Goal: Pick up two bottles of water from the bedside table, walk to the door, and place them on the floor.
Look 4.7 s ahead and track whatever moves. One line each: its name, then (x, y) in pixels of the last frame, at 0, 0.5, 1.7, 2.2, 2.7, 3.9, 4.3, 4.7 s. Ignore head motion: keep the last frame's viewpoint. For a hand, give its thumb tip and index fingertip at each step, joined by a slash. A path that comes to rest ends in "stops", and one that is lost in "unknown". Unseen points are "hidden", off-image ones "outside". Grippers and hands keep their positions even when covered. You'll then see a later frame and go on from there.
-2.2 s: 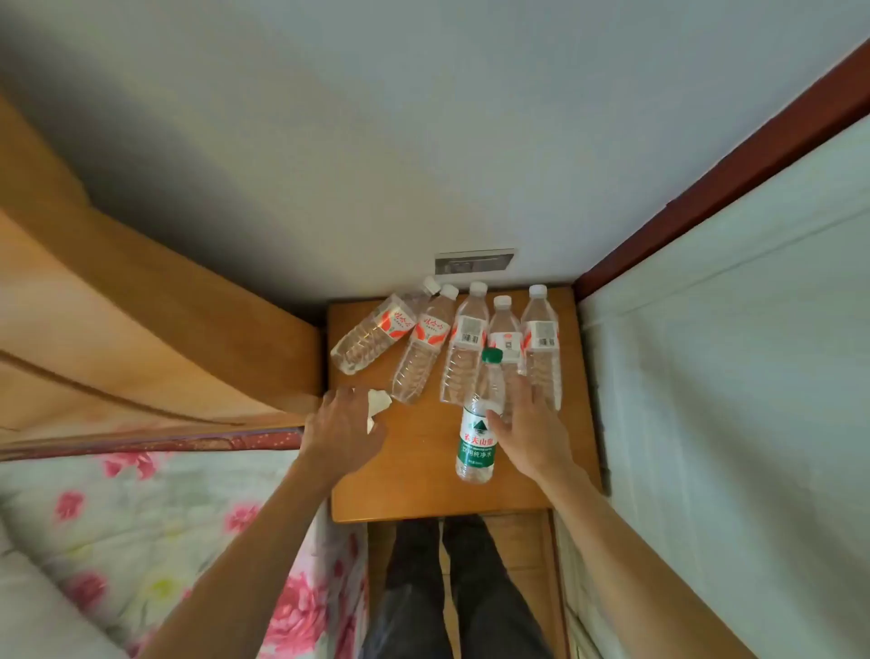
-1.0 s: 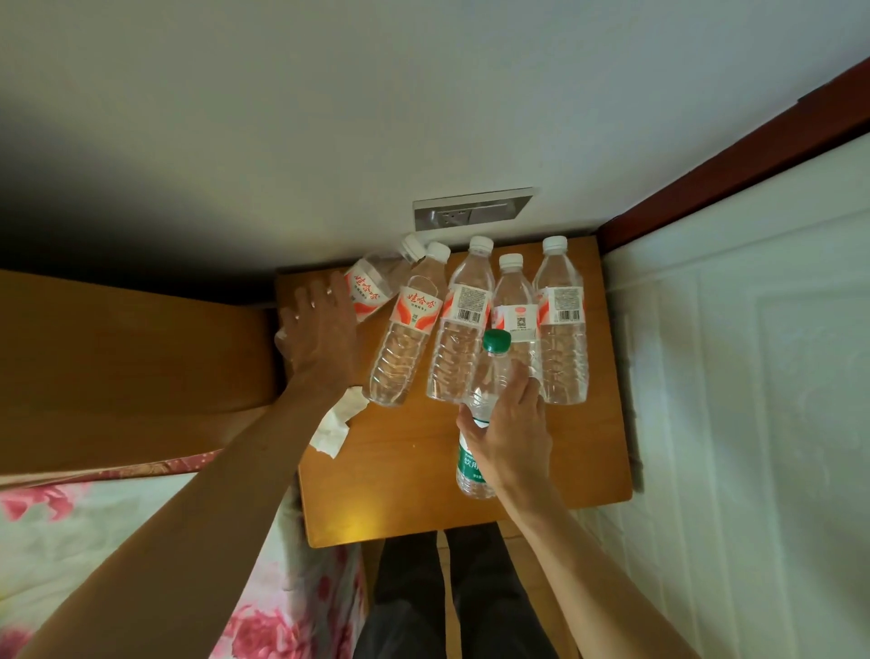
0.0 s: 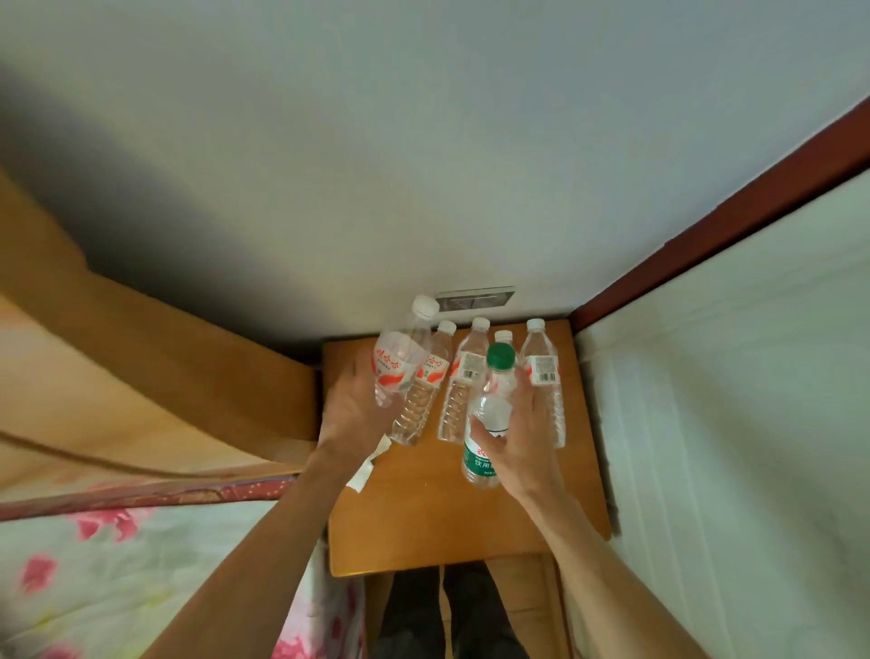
water bottle with white cap and red-white label: (397, 365) (370, 354) hidden hidden hidden hidden hidden hidden
water bottle with green cap and green-white label: (489, 414) (490, 372) hidden hidden hidden hidden hidden hidden
left hand: (407, 387)/(381, 356) (411, 383)/(368, 316) unknown
right hand: (460, 413)/(511, 362) (482, 387)/(530, 300) unknown

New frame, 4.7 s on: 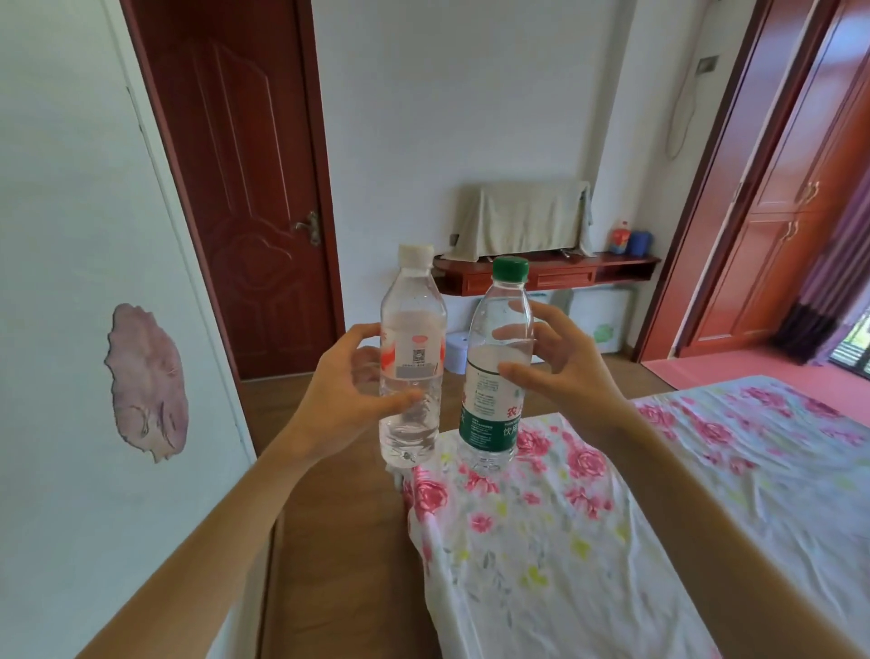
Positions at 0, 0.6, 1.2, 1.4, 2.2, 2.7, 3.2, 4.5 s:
water bottle with white cap and red-white label: (412, 359) (337, 299) (344, 248) (333, 245) (304, 211) (301, 212) (308, 201) (289, 189)
water bottle with green cap and green-white label: (496, 367) (400, 298) (385, 249) (374, 249) (338, 222) (328, 212) (333, 197) (310, 187)
left hand: (426, 397)/(400, 333) (350, 322)/(329, 284) (353, 265)/(335, 236) (343, 261)/(325, 234) (309, 221)/(299, 203) (304, 223)/(296, 204) (314, 210)/(304, 195) (293, 194)/(285, 185)
right hand: (501, 369)/(511, 312) (402, 294)/(407, 255) (387, 248)/(390, 220) (375, 247)/(377, 221) (340, 220)/(341, 197) (330, 212)/(329, 192) (333, 196)/(333, 181) (310, 186)/(310, 174)

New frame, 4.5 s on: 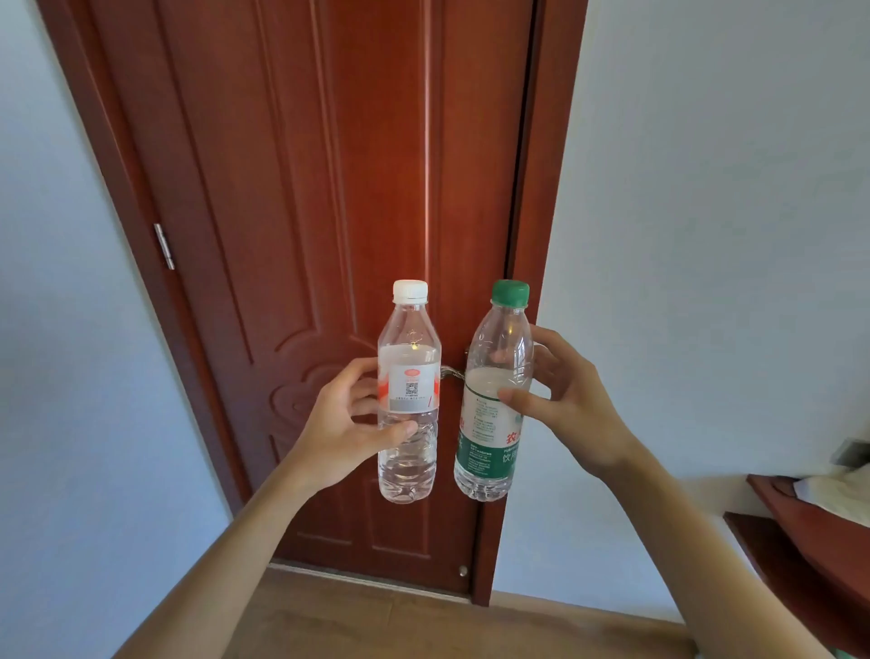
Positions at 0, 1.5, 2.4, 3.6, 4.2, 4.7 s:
water bottle with white cap and red-white label: (408, 393) (98, 366) outside hidden hidden hidden
water bottle with green cap and green-white label: (493, 393) (194, 335) outside outside hidden hidden
left hand: (415, 427)/(397, 370) (121, 389)/(72, 358) outside unknown
right hand: (498, 390)/(504, 333) (199, 335)/(184, 295) outside unknown

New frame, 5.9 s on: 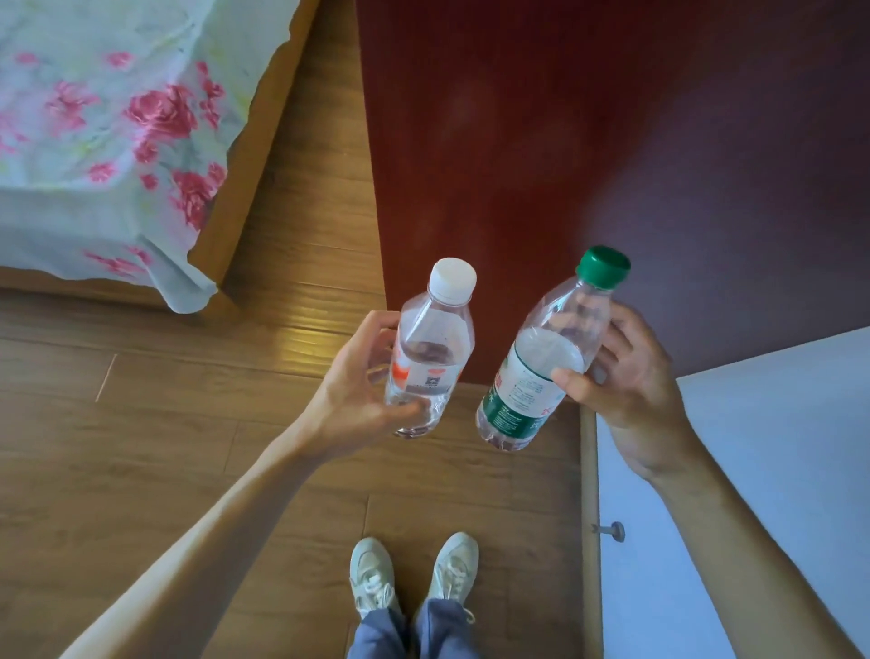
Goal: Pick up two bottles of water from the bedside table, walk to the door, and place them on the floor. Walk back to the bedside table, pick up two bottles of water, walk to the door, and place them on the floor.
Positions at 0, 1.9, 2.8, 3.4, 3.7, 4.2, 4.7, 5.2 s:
water bottle with white cap and red-white label: (430, 357) (410, 410) stops
water bottle with green cap and green-white label: (544, 355) (434, 407) (435, 414) stops
left hand: (426, 404)/(417, 332) (410, 426)/(408, 403) (411, 427)/(410, 404) (411, 426)/(410, 400) (411, 425)/(408, 399) (410, 425)/(407, 400) (410, 431)/(403, 400) (409, 477)/(392, 443)
right hand: (551, 377)/(572, 307) (433, 421)/(437, 394) (435, 427)/(440, 400) (432, 427)/(437, 403) (431, 427)/(435, 403) (430, 427)/(436, 401) (435, 436)/(440, 399) (454, 468)/(456, 441)

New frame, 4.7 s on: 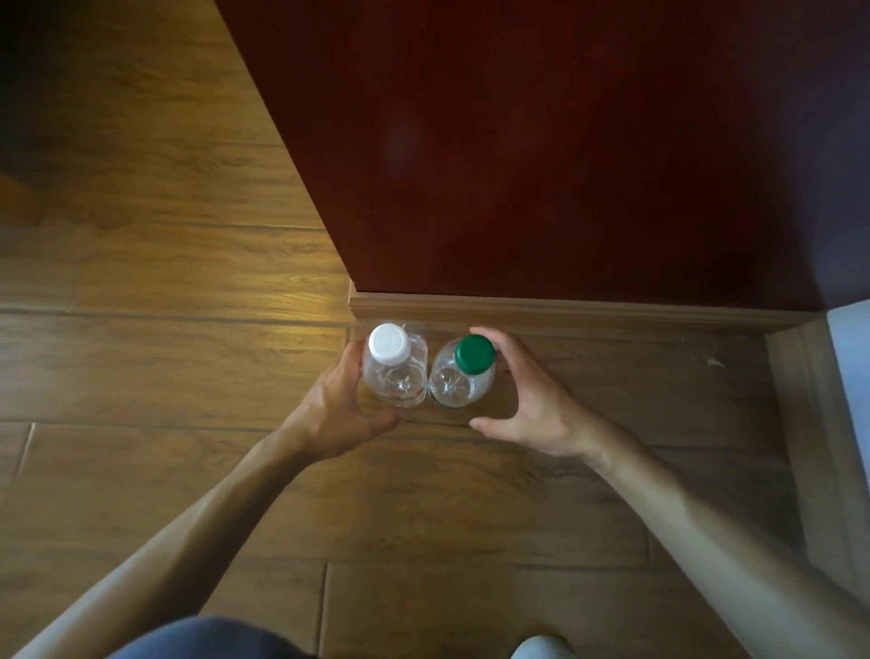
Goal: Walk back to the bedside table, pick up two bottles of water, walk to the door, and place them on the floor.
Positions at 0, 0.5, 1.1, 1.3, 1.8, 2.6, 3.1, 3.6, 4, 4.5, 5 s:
left hand: (403, 418)/(384, 345) (396, 594)/(343, 464) unknown
right hand: (467, 426)/(472, 334) (553, 545)/(544, 446) unknown

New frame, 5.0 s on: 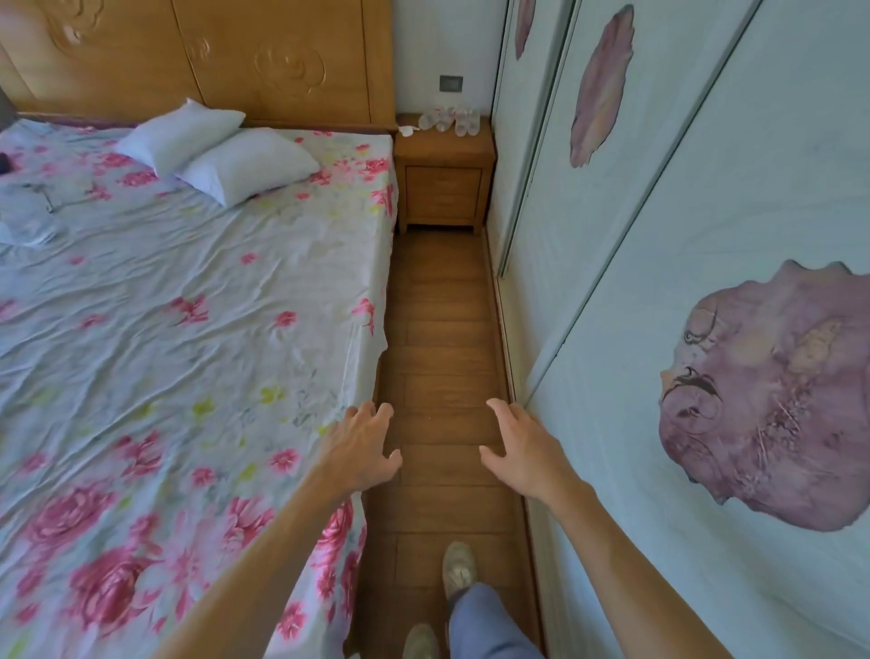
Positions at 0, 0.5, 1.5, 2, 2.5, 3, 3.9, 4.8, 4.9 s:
left hand: (404, 446)/(391, 407) (419, 340)/(406, 313) (426, 216)/(418, 200) (420, 167)/(415, 153) (430, 137)/(425, 123) (444, 104)/(436, 92) (443, 80)/(437, 73) (438, 64)/(434, 59) (440, 63)/(435, 57)
right hand: (478, 440)/(488, 394) (478, 338)/(485, 301) (476, 225)/(483, 204) (459, 172)/(467, 152) (460, 138)/(466, 121) (472, 109)/(476, 94) (470, 81)/(476, 70) (462, 69)/(466, 62) (463, 67)/(467, 59)

